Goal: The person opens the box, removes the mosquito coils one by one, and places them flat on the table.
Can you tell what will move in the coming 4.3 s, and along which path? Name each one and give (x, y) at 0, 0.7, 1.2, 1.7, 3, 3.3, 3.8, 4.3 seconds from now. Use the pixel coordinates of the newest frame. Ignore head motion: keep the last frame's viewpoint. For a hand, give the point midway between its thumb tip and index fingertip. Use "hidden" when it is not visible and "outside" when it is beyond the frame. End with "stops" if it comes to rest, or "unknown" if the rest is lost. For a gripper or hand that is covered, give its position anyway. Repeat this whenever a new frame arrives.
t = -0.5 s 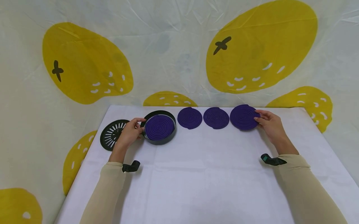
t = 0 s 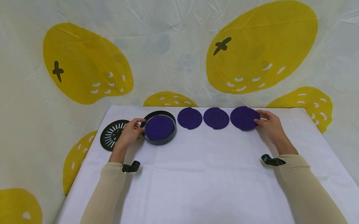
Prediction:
right hand: (260, 116) (260, 116) (259, 116) (259, 115) (240, 113) (235, 113) (226, 113) (213, 115)

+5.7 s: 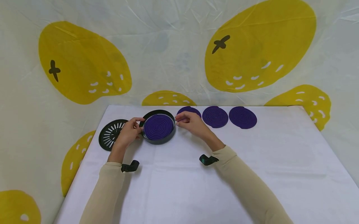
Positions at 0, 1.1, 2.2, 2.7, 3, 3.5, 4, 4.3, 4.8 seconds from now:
purple mosquito coil: (158, 126) (157, 126) (155, 127) (156, 126) (157, 125) (164, 122) (174, 124) (179, 126) (186, 131)
right hand: (180, 122) (167, 121) (164, 119) (166, 121) (168, 119) (175, 118) (187, 121) (192, 124) (198, 128)

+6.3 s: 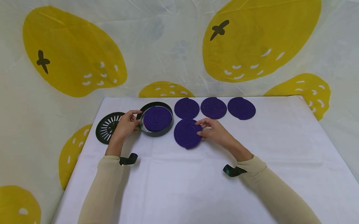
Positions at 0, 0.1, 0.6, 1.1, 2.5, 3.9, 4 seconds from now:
right hand: (200, 130) (200, 130) (199, 130) (199, 131) (192, 124) (169, 114) (168, 113)

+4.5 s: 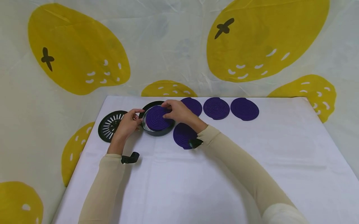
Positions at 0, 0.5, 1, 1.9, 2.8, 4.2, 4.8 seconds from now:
purple mosquito coil: (159, 118) (157, 119) (156, 119) (155, 119) (157, 118) (171, 116) (186, 119)
right hand: (165, 112) (162, 112) (162, 111) (163, 110) (167, 113) (184, 113) (198, 116)

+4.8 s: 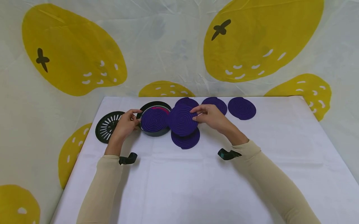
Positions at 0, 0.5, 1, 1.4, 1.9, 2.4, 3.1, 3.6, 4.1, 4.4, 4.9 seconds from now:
purple mosquito coil: (183, 120) (192, 123) (202, 126) (211, 130) (217, 132) stops
right hand: (196, 116) (205, 119) (216, 122) (224, 124) (230, 125) (231, 127) (231, 129) (231, 128) (229, 124) (226, 122) (221, 118)

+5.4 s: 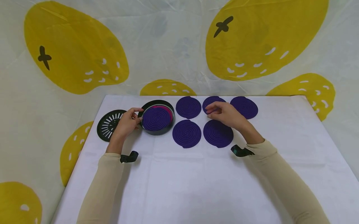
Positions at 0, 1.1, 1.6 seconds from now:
right hand: (211, 113) (176, 113) (166, 112)

